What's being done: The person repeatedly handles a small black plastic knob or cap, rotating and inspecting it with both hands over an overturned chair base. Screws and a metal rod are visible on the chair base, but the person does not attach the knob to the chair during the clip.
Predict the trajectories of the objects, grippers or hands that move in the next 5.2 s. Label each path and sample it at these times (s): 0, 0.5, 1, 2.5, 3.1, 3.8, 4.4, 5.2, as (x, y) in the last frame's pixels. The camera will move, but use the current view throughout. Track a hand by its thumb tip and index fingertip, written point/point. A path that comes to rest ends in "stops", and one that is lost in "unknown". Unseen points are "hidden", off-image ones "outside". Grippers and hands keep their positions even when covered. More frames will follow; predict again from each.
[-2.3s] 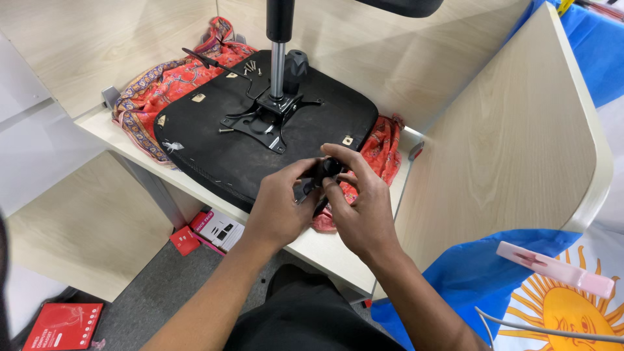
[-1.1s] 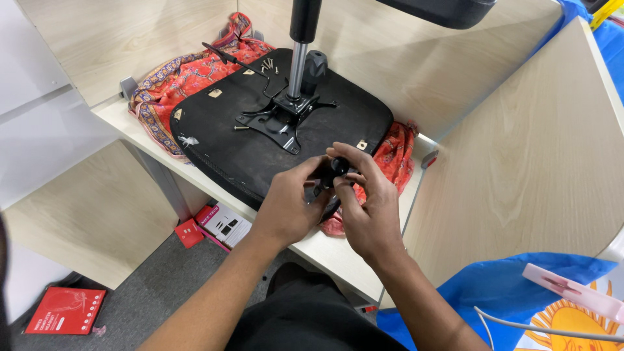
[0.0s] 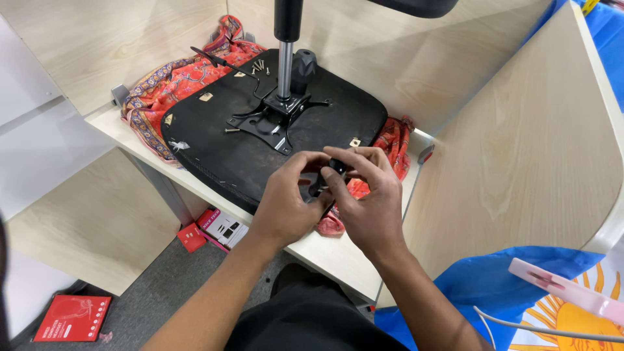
black and red handled screwdriver: (330, 175) (335, 169) (328, 171) (325, 165) (315, 156) (320, 159) (321, 162) (323, 163)
left hand: (333, 191)/(327, 161) (335, 190)/(335, 157) (333, 188)/(331, 160) (324, 184)/(318, 154) (320, 174)/(324, 148) (321, 177)/(312, 155) (324, 178)/(326, 149) (326, 179)/(321, 153)
right hand: (328, 172)/(329, 149) (335, 171)/(334, 147) (323, 174)/(338, 149) (317, 165)/(323, 142) (321, 158)/(315, 138) (310, 163)/(316, 140) (326, 166)/(323, 141) (334, 166)/(322, 143)

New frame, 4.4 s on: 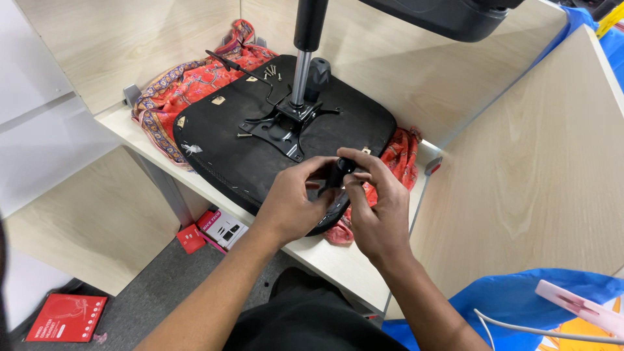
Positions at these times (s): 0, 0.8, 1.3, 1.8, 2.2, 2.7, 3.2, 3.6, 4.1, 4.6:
black and red handled screwdriver: (338, 174) (341, 174) (342, 187) (366, 162) (337, 153) (309, 137) (281, 117) (261, 104) (270, 94) (253, 79)
small metal screw: hidden hidden (307, 224) (304, 199) (268, 176) (257, 157) (249, 139) (246, 128) stops
black five-legged chair base with casters: (434, 16) (434, 16) (434, 16) (434, 16) (434, 16) (434, 16) (434, 16) (434, 16) outside outside
left hand: (342, 190)/(344, 160) (343, 191)/(338, 163) (315, 237)/(313, 214) (306, 201)/(304, 198) (268, 180)/(262, 173) (259, 161)/(256, 154) (250, 147)/(243, 137) (233, 70)/(200, 40) outside outside
right hand: (345, 179)/(342, 153) (353, 179)/(341, 154) (341, 181)/(343, 160) (385, 144)/(393, 120) (342, 137)/(353, 114) (309, 125)/(318, 104) (281, 108)/(293, 87) (263, 94)/(275, 77) (253, 82)/(267, 66) (250, 70)/(263, 56)

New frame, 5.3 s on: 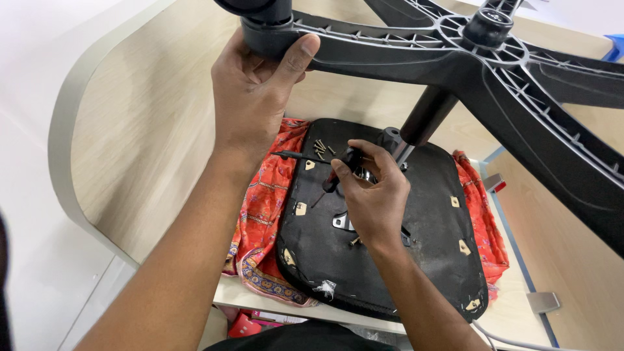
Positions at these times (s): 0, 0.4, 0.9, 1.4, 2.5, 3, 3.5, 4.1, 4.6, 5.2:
black and red handled screwdriver: (334, 176) (328, 171) (327, 159) (328, 163) (324, 154) (326, 150) (324, 155) (324, 179) (328, 178) (320, 167)
black five-legged chair base with casters: (476, 57) (520, 39) stops
left hand: (312, 45)/(297, 40) (262, 72)/(293, 77) (303, 141)/(324, 148) (306, 143)/(327, 150) (320, 164)/(336, 143) (324, 159)/(335, 140) (328, 160)/(324, 145) (321, 193)/(320, 166) (322, 189)/(328, 158) (318, 186)/(331, 149)
right hand: (336, 163)/(349, 144) (328, 155)/(341, 136) (322, 148)/(333, 127) (324, 151)/(335, 132) (317, 145)/(324, 130) (319, 144)/(325, 129) (317, 155)/(330, 137) (320, 188)/(332, 163) (317, 183)/(333, 163) (319, 178)/(330, 156)

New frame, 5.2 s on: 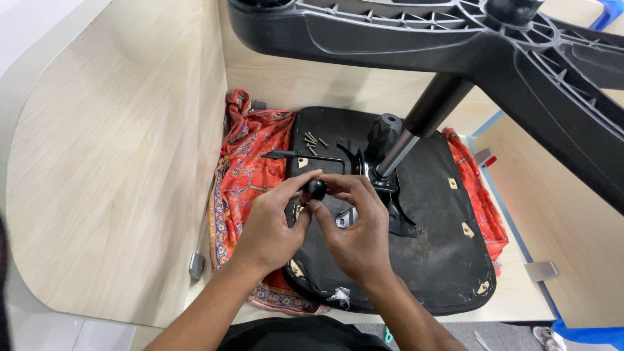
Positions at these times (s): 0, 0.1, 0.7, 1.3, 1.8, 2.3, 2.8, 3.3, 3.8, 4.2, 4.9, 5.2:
black and red handled screwdriver: (311, 192) (312, 194) (311, 190) (315, 189) (315, 185) (319, 194) (324, 201) (328, 205) (329, 204) (332, 202) (333, 199) (331, 197)
left hand: (313, 211)/(318, 170) (313, 208)/(319, 171) (301, 203)/(316, 166) (311, 198)/(307, 176) (311, 199)/(311, 163) (317, 207)/(324, 166) (322, 215)/(324, 170) (329, 219)/(330, 172) (332, 218)/(329, 172) (332, 218)/(327, 170) (332, 213)/(324, 165) (329, 211)/(322, 165)
right hand: (313, 204)/(320, 179) (311, 205)/(323, 180) (309, 198)/(315, 173) (307, 190)/(319, 172) (308, 193)/(323, 167) (326, 197)/(326, 175) (316, 208)/(330, 186) (324, 213)/(339, 193) (326, 212)/(340, 193) (325, 210)/(339, 192) (325, 207)/(339, 188) (325, 205)/(337, 185)

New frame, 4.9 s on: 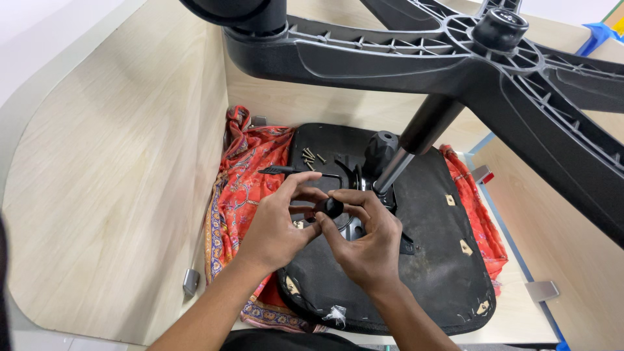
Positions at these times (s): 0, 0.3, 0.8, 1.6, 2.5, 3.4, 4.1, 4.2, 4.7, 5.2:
black and red handled screwdriver: (329, 208) (327, 206) (312, 198) (321, 188) (309, 189) (306, 192) (311, 188) (312, 189) (312, 187) (316, 190)
left hand: (327, 222)/(320, 175) (325, 219)/(318, 174) (319, 207)/(313, 181) (321, 202)/(317, 169) (314, 199)/(306, 174) (310, 206)/(302, 165) (314, 205)/(314, 173) (314, 202)/(311, 175) (316, 199)/(312, 172) (323, 200)/(317, 171)
right hand: (320, 216)/(334, 197) (320, 214)/(332, 194) (310, 192)/(311, 172) (328, 193)/(330, 172) (308, 194)/(309, 170) (308, 198)/(307, 177) (314, 193)/(321, 168) (320, 196)/(317, 172) (310, 196)/(316, 168) (321, 188)/(325, 166)

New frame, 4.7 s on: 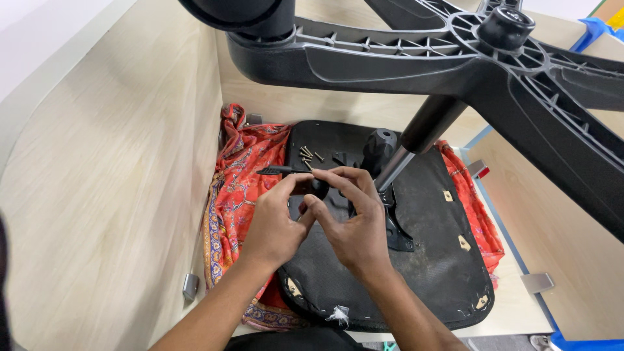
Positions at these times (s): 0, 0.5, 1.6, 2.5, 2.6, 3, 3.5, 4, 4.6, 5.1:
black and red handled screwdriver: (314, 191) (318, 194) (314, 192) (323, 190) (323, 196) (326, 200) (319, 199) (313, 199) (315, 199) (311, 194)
left hand: (317, 203)/(314, 175) (325, 204)/(319, 174) (322, 201)/(317, 175) (327, 200)/(321, 171) (332, 204)/(323, 175) (331, 205)/(321, 181) (329, 204)/(318, 177) (322, 208)/(308, 183) (321, 210)/(321, 177) (315, 207)/(316, 176)
right hand: (312, 201)/(318, 172) (323, 192)/(326, 169) (315, 198)/(318, 172) (326, 193)/(333, 175) (330, 191)/(334, 179) (326, 200)/(331, 182) (322, 202)/(324, 182) (316, 209)/(317, 182) (325, 201)/(322, 179) (318, 201)/(318, 176)

